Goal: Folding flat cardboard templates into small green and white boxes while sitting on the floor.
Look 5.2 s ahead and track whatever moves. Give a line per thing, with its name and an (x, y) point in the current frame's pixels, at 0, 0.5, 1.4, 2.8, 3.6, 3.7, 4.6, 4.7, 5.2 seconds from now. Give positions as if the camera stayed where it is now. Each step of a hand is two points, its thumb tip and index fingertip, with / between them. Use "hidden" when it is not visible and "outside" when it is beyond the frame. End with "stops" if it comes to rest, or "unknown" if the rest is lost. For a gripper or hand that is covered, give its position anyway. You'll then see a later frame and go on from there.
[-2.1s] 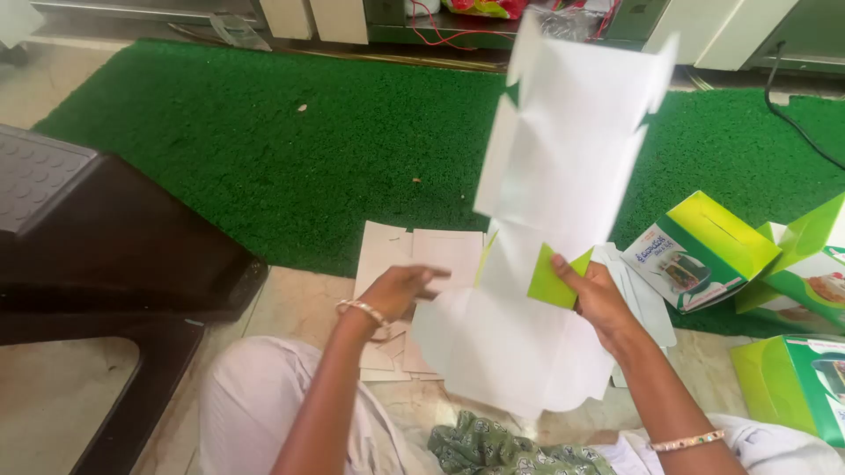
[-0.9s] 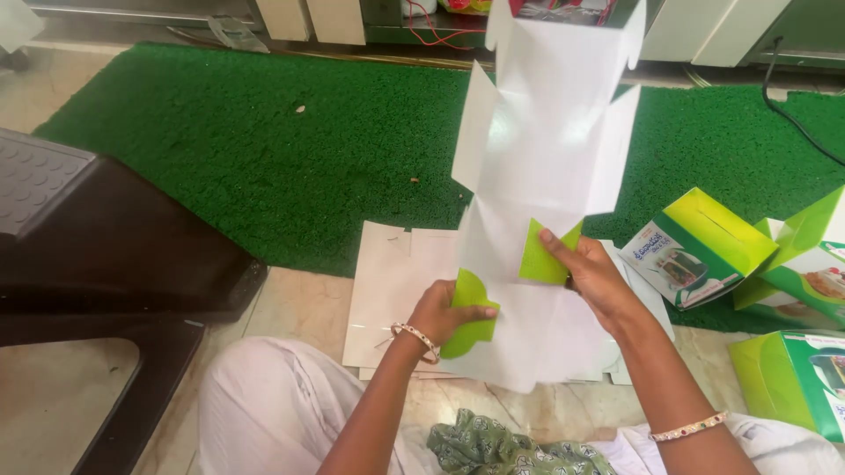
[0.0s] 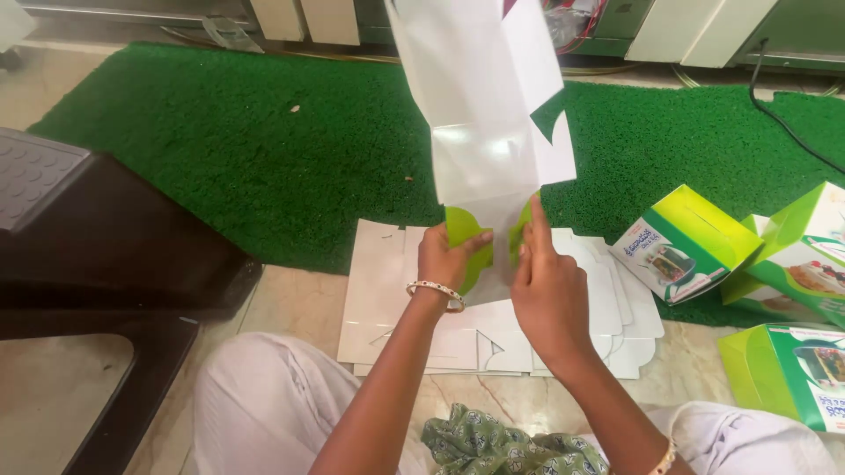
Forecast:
green and white cardboard box template: (486, 152) (495, 198) (465, 231) (479, 308) (458, 234) (463, 230) (475, 239) stops
left hand: (491, 236)/(483, 236) (498, 250)/(490, 241) (459, 262)/(448, 254) (491, 297)/(482, 345) (479, 203)/(478, 206) (482, 202)/(483, 202) (477, 208)/(474, 212) (482, 209)/(479, 209) (476, 203)/(486, 209)
right hand: (523, 255)/(539, 198) (528, 255)/(526, 244) (489, 317)/(477, 314) (535, 309)/(529, 287) (493, 231)/(497, 209) (499, 225)/(499, 206) (518, 238)/(507, 223) stops

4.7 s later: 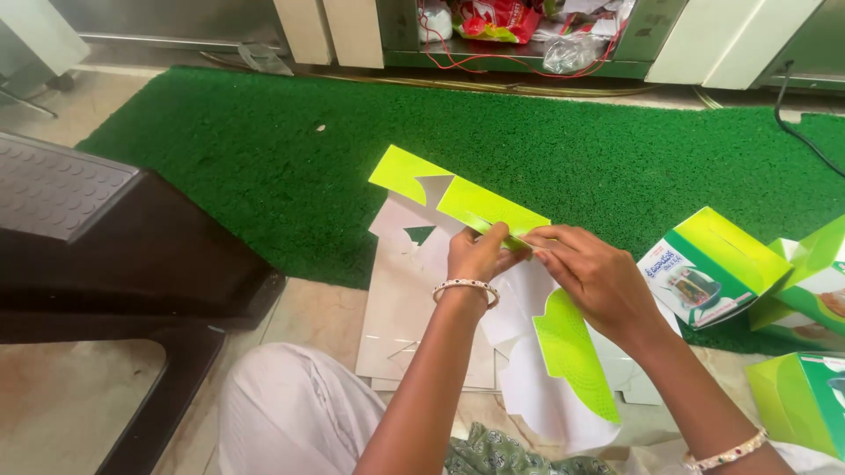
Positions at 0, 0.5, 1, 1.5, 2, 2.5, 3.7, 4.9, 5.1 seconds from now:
green and white cardboard box template: (499, 261) (503, 257) (510, 254) (513, 253) (494, 255) (459, 259) (522, 276) (511, 293) (514, 295)
left hand: (503, 227)/(501, 227) (498, 221)/(508, 227) (500, 233)/(505, 239) (491, 219)/(509, 226) (478, 230)/(501, 248) (475, 243)/(495, 250) (510, 353)/(497, 316) (517, 328)/(516, 322) (521, 333)/(522, 325)
right hand: (543, 257)/(528, 242) (539, 258)/(533, 238) (546, 275)/(528, 245) (544, 255)/(536, 235) (529, 277)/(523, 253) (518, 296)/(517, 281) (569, 314)/(553, 299) (538, 323)/(544, 311) (540, 332)/(540, 317)

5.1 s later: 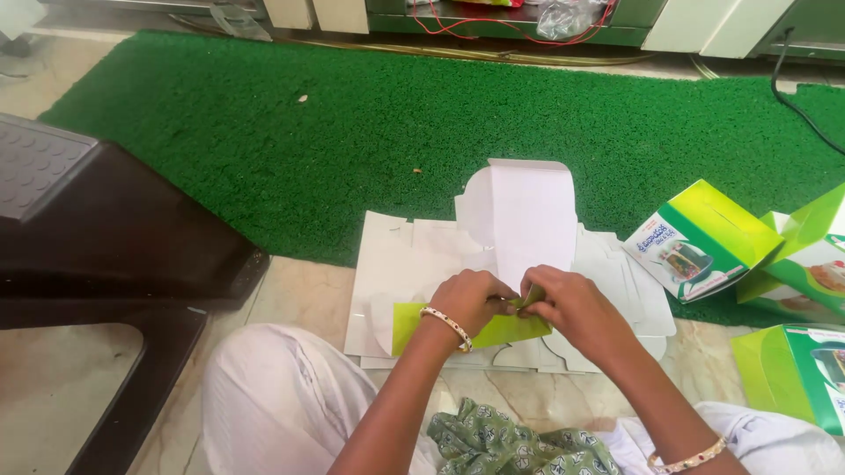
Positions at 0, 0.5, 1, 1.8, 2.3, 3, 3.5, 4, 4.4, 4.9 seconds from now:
green and white cardboard box template: (504, 270) (502, 270) (506, 272) (442, 229) (462, 257) (475, 258) (485, 261) (488, 269) (498, 270) (488, 278)
left hand: (511, 309)/(512, 301) (519, 311)/(520, 297) (523, 302)/(517, 290) (455, 223)/(447, 213) (498, 244)/(484, 234) (514, 246)/(497, 231) (476, 227)/(487, 226) (480, 224)/(500, 229) (485, 234)/(500, 241) (473, 240)/(489, 241)
right hand: (531, 308)/(531, 293) (539, 303)/(532, 292) (548, 283)/(532, 266) (506, 319)/(486, 284) (529, 261)/(514, 224) (545, 285)/(528, 235) (543, 272)/(517, 246) (569, 281)/(543, 241) (566, 288)/(542, 259) (552, 279)/(521, 254)

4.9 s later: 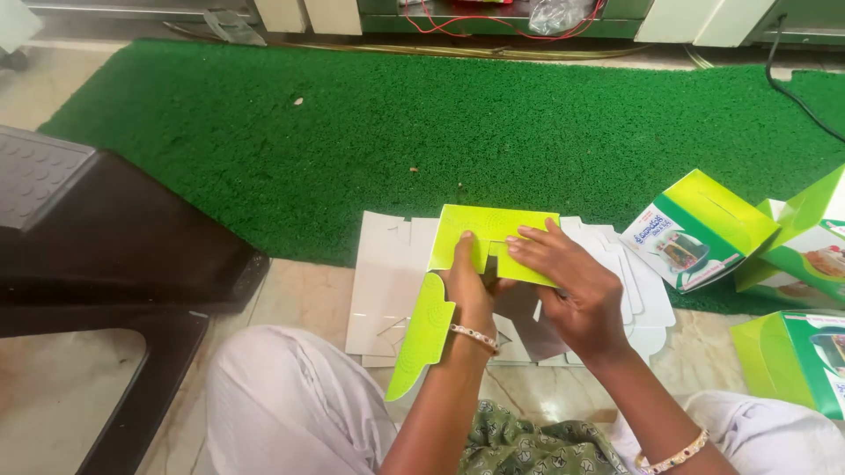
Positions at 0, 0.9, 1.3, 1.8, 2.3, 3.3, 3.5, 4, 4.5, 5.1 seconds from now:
green and white cardboard box template: (482, 270) (500, 291) (449, 268) (459, 267) (477, 261) (487, 268) (480, 268) (488, 276) (494, 293) (486, 308)
left hand: (466, 233)/(483, 234) (478, 378)/(493, 339) (465, 341)/(478, 330) (447, 325)/(451, 320) (466, 276)/(461, 280) (480, 287)/(481, 286) (479, 290)/(465, 289) (497, 299)/(497, 298) (503, 304)/(508, 307) (499, 311)/(507, 313)
right hand: (545, 269)/(513, 245) (545, 255)/(547, 260) (502, 289)/(502, 262) (507, 290)/(501, 255) (551, 255)/(551, 249) (531, 274)/(551, 275) (514, 281)/(519, 276) (526, 303)/(526, 276) (531, 319)/(526, 288) (520, 328)/(516, 292)

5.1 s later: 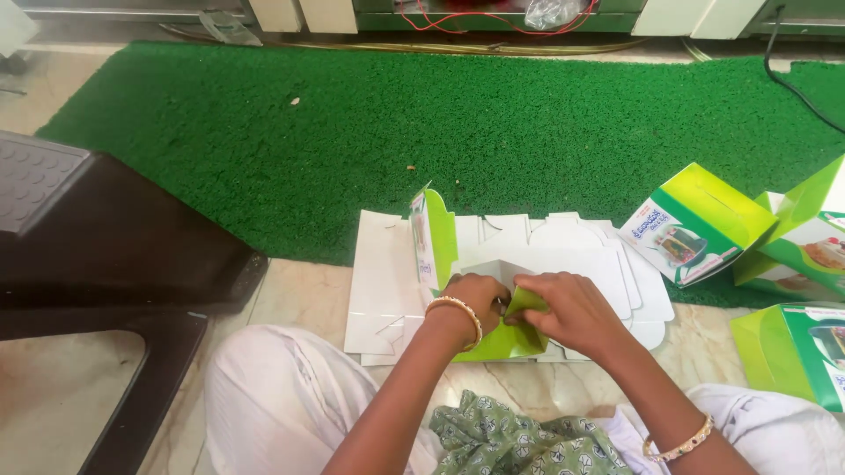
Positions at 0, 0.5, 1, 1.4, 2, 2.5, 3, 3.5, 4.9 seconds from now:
green and white cardboard box template: (486, 301) (489, 305) (492, 312) (485, 309) (487, 298) (486, 296) (481, 328) (483, 326) (479, 255)
left hand: (499, 304)/(507, 306) (494, 312)/(504, 312) (505, 317)/(511, 308) (486, 288)/(490, 280) (472, 306)/(477, 310) (492, 313)/(494, 315) (494, 329)/(493, 324) (503, 323)/(502, 314) (468, 279)/(425, 237)
right hand: (520, 320)/(516, 285) (526, 328)/(521, 287) (532, 320)/(528, 287) (512, 324)/(517, 288) (519, 316)/(524, 279) (519, 329)/(521, 287) (518, 324)/(531, 287) (518, 334)/(521, 305) (494, 287)/(508, 223)

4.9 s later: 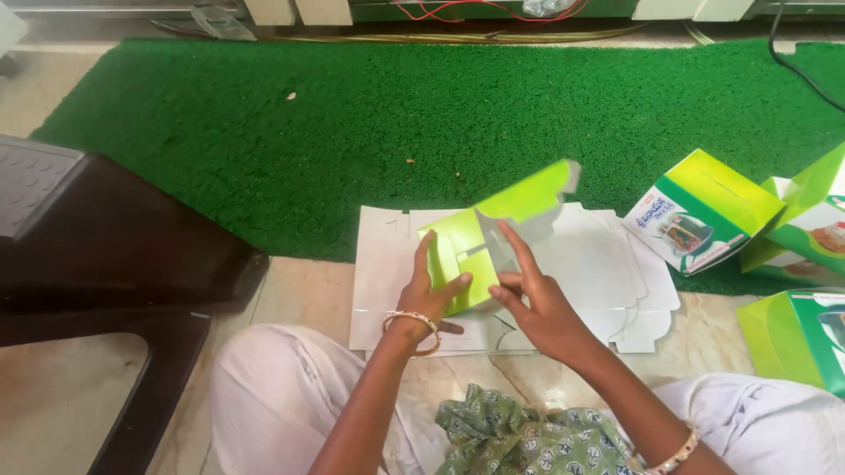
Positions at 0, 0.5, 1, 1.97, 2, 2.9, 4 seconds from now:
green and white cardboard box template: (478, 253) (479, 265) (482, 263) (465, 260) (464, 260) (459, 279) (523, 345)
left hand: (466, 279)/(423, 237) (467, 287)/(428, 238) (475, 283)/(445, 230) (459, 267)/(447, 240) (458, 265)/(446, 239) (435, 279)/(436, 249) (478, 298)/(479, 282)
right hand: (493, 286)/(506, 221) (489, 310)/(493, 274) (519, 229)/(521, 183) (514, 276)/(474, 239) (522, 274)/(475, 239) (455, 318)/(442, 277) (501, 298)/(502, 297)

